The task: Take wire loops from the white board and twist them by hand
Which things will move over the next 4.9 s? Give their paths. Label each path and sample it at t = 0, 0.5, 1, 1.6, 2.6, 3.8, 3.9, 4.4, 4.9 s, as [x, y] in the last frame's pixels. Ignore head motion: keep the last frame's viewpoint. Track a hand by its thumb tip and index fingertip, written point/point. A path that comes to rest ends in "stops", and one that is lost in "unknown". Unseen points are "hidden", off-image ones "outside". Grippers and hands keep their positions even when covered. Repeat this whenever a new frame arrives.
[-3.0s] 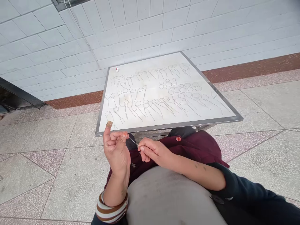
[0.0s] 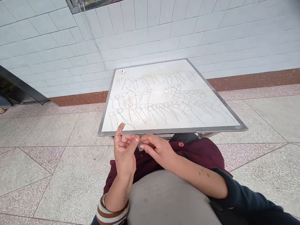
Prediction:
thin metal wire loop: [135, 132] [136, 132] [136, 133] [141, 135] [145, 135] [144, 133] [142, 132] [143, 133] [144, 134]
left hand: [138, 137]/[123, 124] [133, 136]/[126, 125] [135, 136]/[128, 126] [140, 137]/[133, 126] [143, 137]/[137, 126] [141, 137]/[133, 125] [140, 136]/[131, 125] [141, 137]/[133, 126] [141, 138]/[133, 128]
right hand: [141, 146]/[139, 144] [144, 142]/[143, 142] [143, 144]/[141, 140] [143, 140]/[144, 144] [144, 142]/[147, 147] [144, 139]/[145, 146] [145, 140]/[145, 146] [145, 141]/[145, 147] [146, 143]/[147, 149]

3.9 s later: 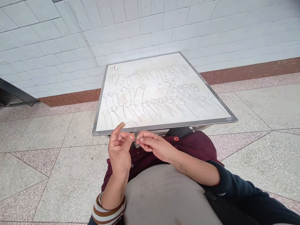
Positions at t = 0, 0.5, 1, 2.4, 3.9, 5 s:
thin metal wire loop: [136, 131] [136, 131] [137, 133] [134, 139] [134, 138] [144, 147]
left hand: [133, 135]/[124, 124] [135, 135]/[126, 125] [134, 137]/[126, 127] [137, 140]/[116, 125] [135, 137]/[117, 124] [144, 145]/[133, 126]
right hand: [138, 138]/[139, 144] [139, 140]/[140, 145] [140, 141]/[142, 147] [143, 145]/[139, 146] [151, 148]/[146, 149] [142, 134]/[138, 133]

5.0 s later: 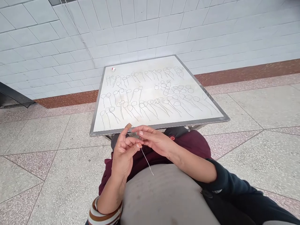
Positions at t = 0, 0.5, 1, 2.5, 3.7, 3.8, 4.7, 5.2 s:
thin metal wire loop: [140, 145] [138, 141] [140, 144] [137, 142] [135, 138] [135, 139] [137, 142] [136, 141]
right hand: [138, 133]/[134, 132] [141, 136]/[138, 127] [140, 139]/[142, 141] [139, 137]/[136, 139] [138, 132]/[134, 135] [138, 133]/[133, 137] [138, 137]/[135, 141] [138, 138]/[136, 141]

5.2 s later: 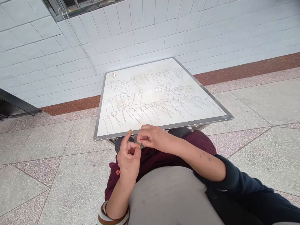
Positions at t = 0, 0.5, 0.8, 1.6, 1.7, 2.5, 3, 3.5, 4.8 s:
thin metal wire loop: [140, 144] [141, 140] [146, 134] [147, 132] [145, 132] [138, 135] [133, 136] [139, 134] hidden
left hand: [139, 146]/[130, 132] [142, 141]/[131, 129] [148, 136]/[138, 125] [148, 133]/[136, 123] [146, 134]/[134, 124] [135, 137]/[124, 128] [132, 133]/[124, 127] [133, 131]/[127, 126] [131, 141]/[131, 140]
right hand: [141, 141]/[139, 144] [142, 137]/[140, 139] [147, 128]/[146, 131] [156, 123]/[152, 125] [154, 125]/[150, 126] [146, 131]/[141, 131] [139, 148]/[140, 148] [142, 140]/[143, 142] unknown

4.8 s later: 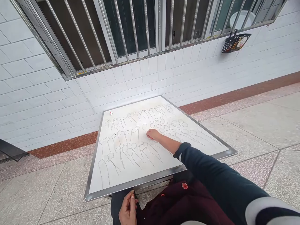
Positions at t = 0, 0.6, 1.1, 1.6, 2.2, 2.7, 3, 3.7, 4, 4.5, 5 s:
thin metal wire loop: [153, 126] [153, 126] [153, 126] [153, 126] [149, 130] [142, 181] [139, 200] [146, 204] [146, 209] [144, 207] [143, 210]

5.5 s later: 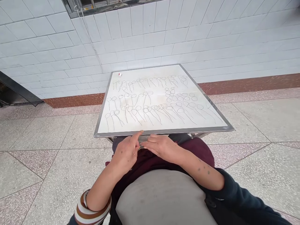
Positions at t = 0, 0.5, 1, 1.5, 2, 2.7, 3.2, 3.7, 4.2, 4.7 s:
thin metal wire loop: [141, 146] [138, 132] [142, 135] [140, 134] [139, 137] [129, 138] [131, 133] [138, 129] [142, 121] [146, 108]
left hand: [141, 148]/[147, 136] [131, 134]/[122, 126] [141, 134]/[132, 125] [138, 133]/[128, 124] [137, 134]/[126, 124] [125, 133]/[116, 125] [130, 131]/[119, 121] [136, 125]/[125, 116] [144, 116]/[134, 108] [146, 105]/[139, 99]
right hand: [147, 146]/[143, 147] [149, 135]/[145, 135] [146, 138]/[142, 138] [144, 139]/[141, 138] [143, 140]/[138, 141] [145, 147]/[140, 147] [144, 142]/[143, 139] [146, 135]/[140, 135] [147, 124]/[143, 126] [147, 110]/[145, 113]

